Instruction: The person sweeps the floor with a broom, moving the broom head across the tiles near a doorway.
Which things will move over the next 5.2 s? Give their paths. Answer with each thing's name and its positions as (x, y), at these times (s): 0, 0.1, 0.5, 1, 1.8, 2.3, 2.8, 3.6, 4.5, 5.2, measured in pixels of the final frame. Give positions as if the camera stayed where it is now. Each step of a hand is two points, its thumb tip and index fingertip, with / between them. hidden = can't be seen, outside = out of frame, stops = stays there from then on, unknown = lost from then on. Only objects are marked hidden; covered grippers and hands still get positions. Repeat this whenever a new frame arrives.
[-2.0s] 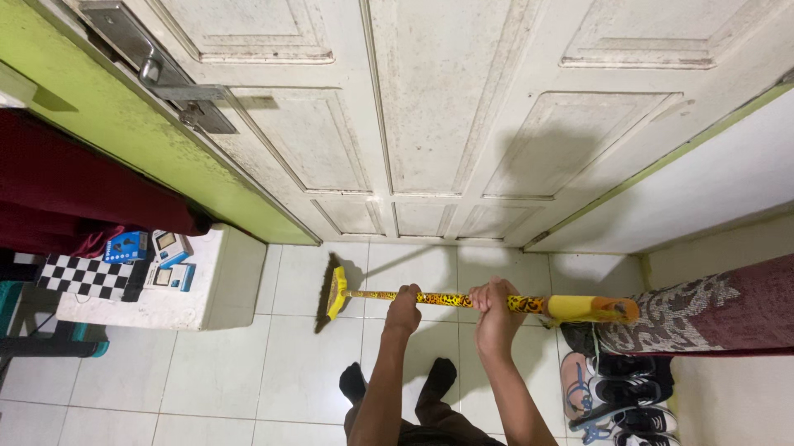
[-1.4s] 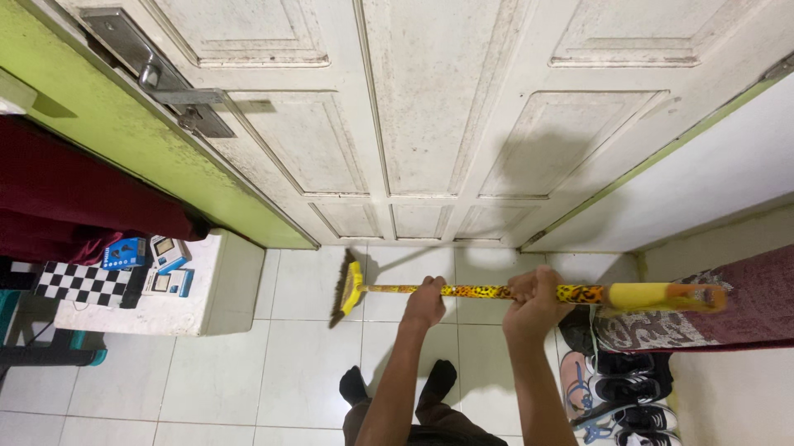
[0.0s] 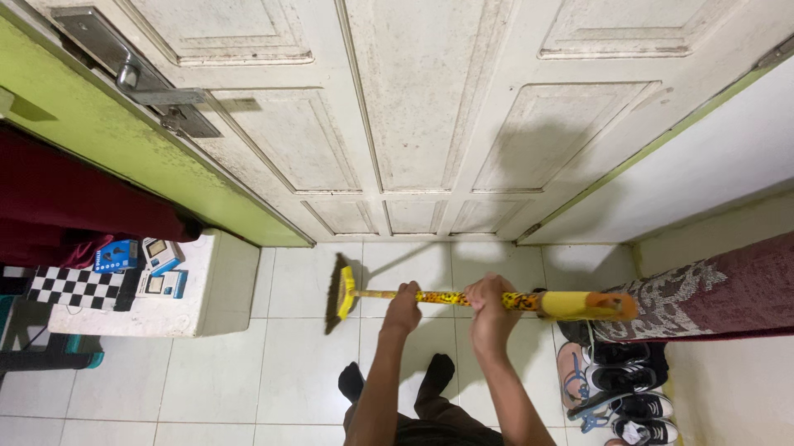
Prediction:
yellow leopard-print broom: (437, 297) (450, 294) (458, 292) (464, 293) (442, 295) (459, 312) (422, 333) (412, 338) (399, 329) (385, 322)
left hand: (409, 308)/(416, 295) (423, 302)/(428, 291) (428, 297)/(434, 286) (432, 303)/(439, 290) (413, 306)/(420, 292) (437, 312)/(444, 302) (393, 328)/(410, 313) (387, 333)/(405, 316) (374, 324)/(387, 312) (365, 320)/(375, 307)
right hand: (490, 274)/(486, 304) (505, 273)/(499, 296) (530, 271)/(524, 297) (520, 277)/(515, 300) (507, 271)/(510, 295) (540, 306)/(534, 337) (488, 349)/(476, 374) (479, 353)/(465, 379) (463, 337)/(453, 361) (440, 326)/(430, 349)

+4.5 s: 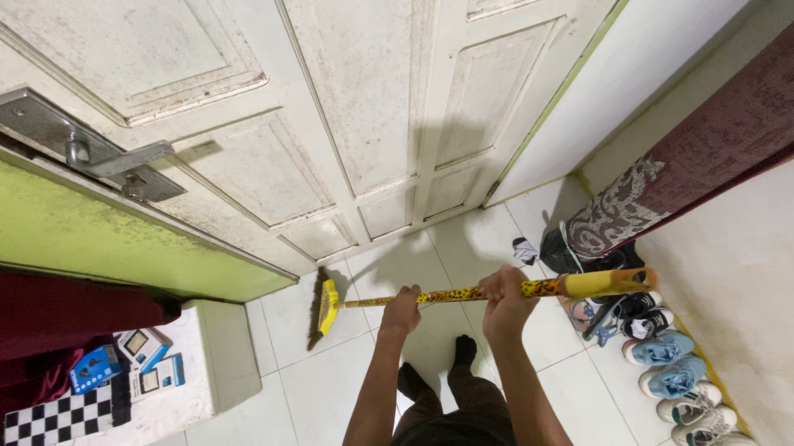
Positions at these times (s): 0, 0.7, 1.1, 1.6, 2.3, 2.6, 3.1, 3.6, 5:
yellow leopard-print broom: (442, 296) (427, 295) (456, 292) (459, 288) (492, 261) (470, 261) (527, 225) (497, 251) (553, 224)
left hand: (412, 308)/(419, 293) (402, 308)/(406, 293) (431, 305)/(435, 291) (426, 303)/(433, 285) (459, 280)/(464, 270) (439, 282)/(442, 266) (492, 250)/(495, 236) (461, 277)/(462, 262) (515, 249)/(515, 236)
right hand: (506, 268)/(508, 292) (484, 267)/(484, 290) (514, 268)/(508, 291) (528, 254)/(526, 278) (558, 218)/(563, 241) (518, 223)/(528, 241) (593, 175)/(597, 192) (551, 207)/(561, 226) (626, 170)/(632, 188)

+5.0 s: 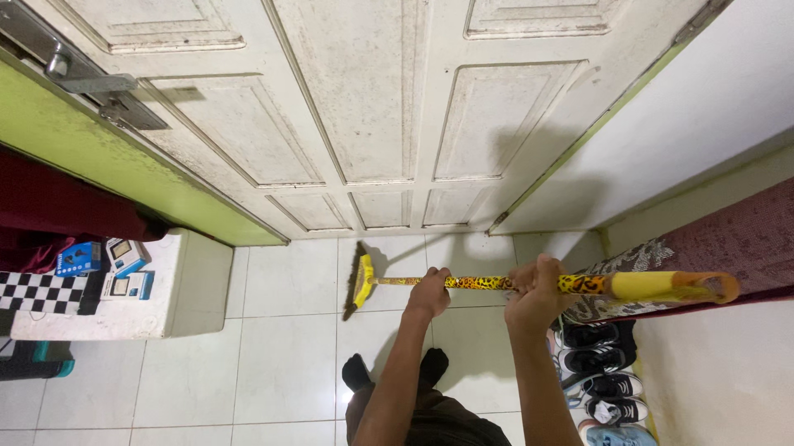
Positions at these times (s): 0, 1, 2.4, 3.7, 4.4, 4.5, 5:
yellow leopard-print broom: (471, 282) (493, 285) (444, 308) (431, 332) (426, 314) (443, 314) (512, 298)
left hand: (440, 291)/(447, 279) (461, 293)/(466, 281) (409, 312)/(421, 298) (404, 328)/(417, 317) (395, 315)/(406, 302) (413, 314)/(422, 302) (472, 302)/(478, 287)
right hand: (543, 258)/(541, 279) (576, 264)/(574, 287) (513, 304)/(509, 325) (494, 342)/(478, 370) (486, 312)/(481, 339) (504, 311)/(495, 338) (601, 282)/(597, 304)

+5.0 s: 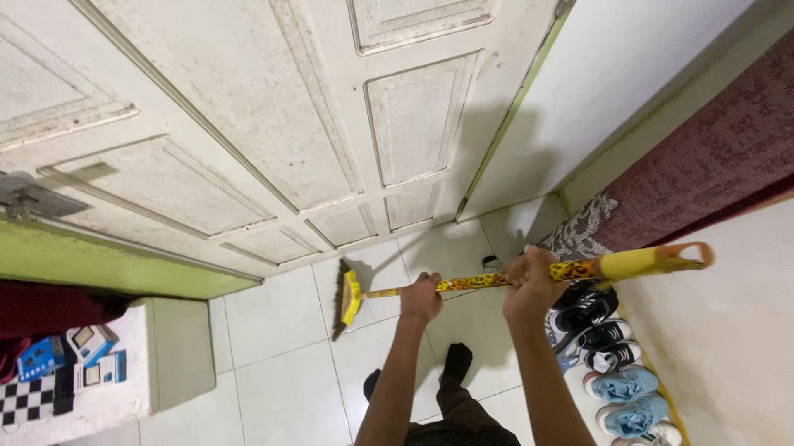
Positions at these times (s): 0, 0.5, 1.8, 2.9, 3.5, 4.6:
yellow leopard-print broom: (464, 284) (475, 275) (507, 260) (498, 271) (512, 271) (542, 286)
left hand: (435, 297)/(437, 280) (443, 291)/(448, 278) (471, 276)/(475, 263) (464, 286)/(470, 274) (478, 288)/(481, 273) (503, 297)/(508, 281)
right hand: (531, 249)/(531, 271) (526, 246)/(527, 269) (582, 217)/(588, 243) (578, 230)/(581, 257) (581, 237)/(581, 260) (631, 268)/(627, 291)

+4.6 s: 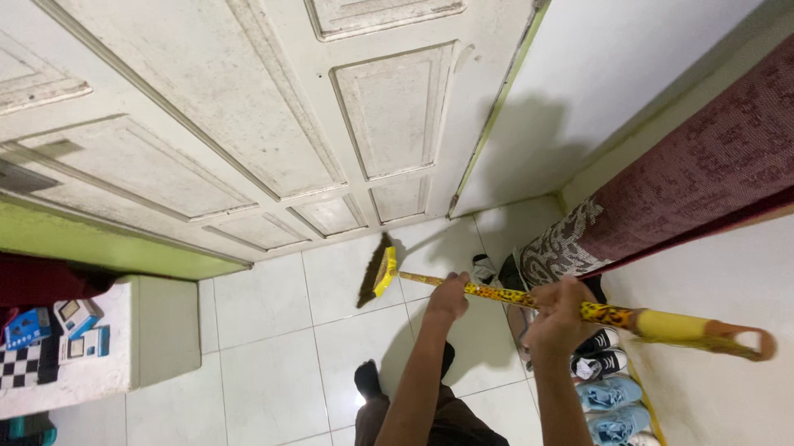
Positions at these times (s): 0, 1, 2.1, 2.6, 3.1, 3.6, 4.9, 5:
yellow leopard-print broom: (489, 292) (437, 343) (427, 353) (395, 349) (424, 346) (391, 327) (473, 284) (485, 281)
left hand: (459, 301)/(465, 285) (416, 334)/(424, 325) (401, 338)/(411, 332) (370, 340)/(384, 326) (402, 330)/(410, 324) (369, 326)/(379, 312) (444, 295)/(448, 279) (453, 290)/(457, 277)
right hand: (565, 281)/(558, 304) (502, 362)/(485, 383) (493, 371)/(478, 394) (446, 357)/(437, 382) (486, 363)/(471, 390) (437, 322)/(431, 351) (531, 260)/(532, 283) (552, 252)/(555, 280)

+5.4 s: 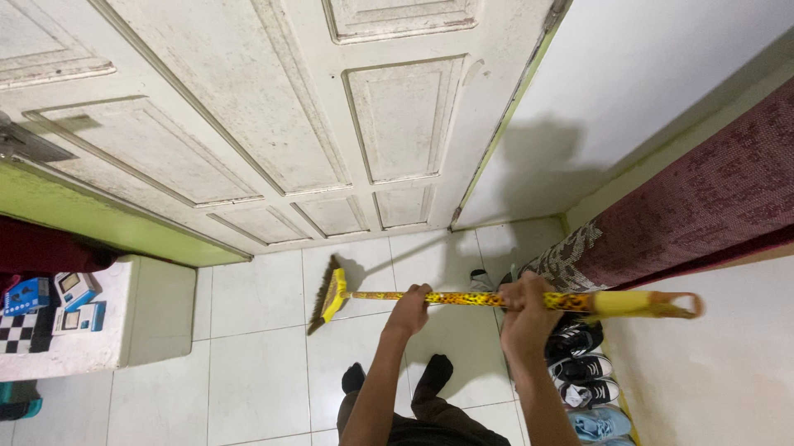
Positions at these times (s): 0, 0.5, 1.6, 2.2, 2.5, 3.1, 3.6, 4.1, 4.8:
yellow leopard-print broom: (453, 299) (481, 297) (494, 289) (449, 290) (483, 281) (450, 286) (479, 291) (401, 295) (426, 292)
left hand: (424, 304)/(430, 294) (452, 302)/(459, 293) (463, 297)/(467, 284) (418, 297)/(421, 288) (453, 287)/(457, 278) (417, 294)/(423, 284) (447, 299)/(455, 285) (376, 303)/(381, 292) (405, 298)/(412, 284)
right hand: (526, 278)/(525, 303) (546, 281)/(540, 302) (575, 274)/(572, 297) (508, 269)/(508, 295) (555, 264)/(543, 285) (517, 266)/(518, 293) (562, 279)/(553, 304) (455, 275)/(452, 301) (495, 271)/(495, 302)

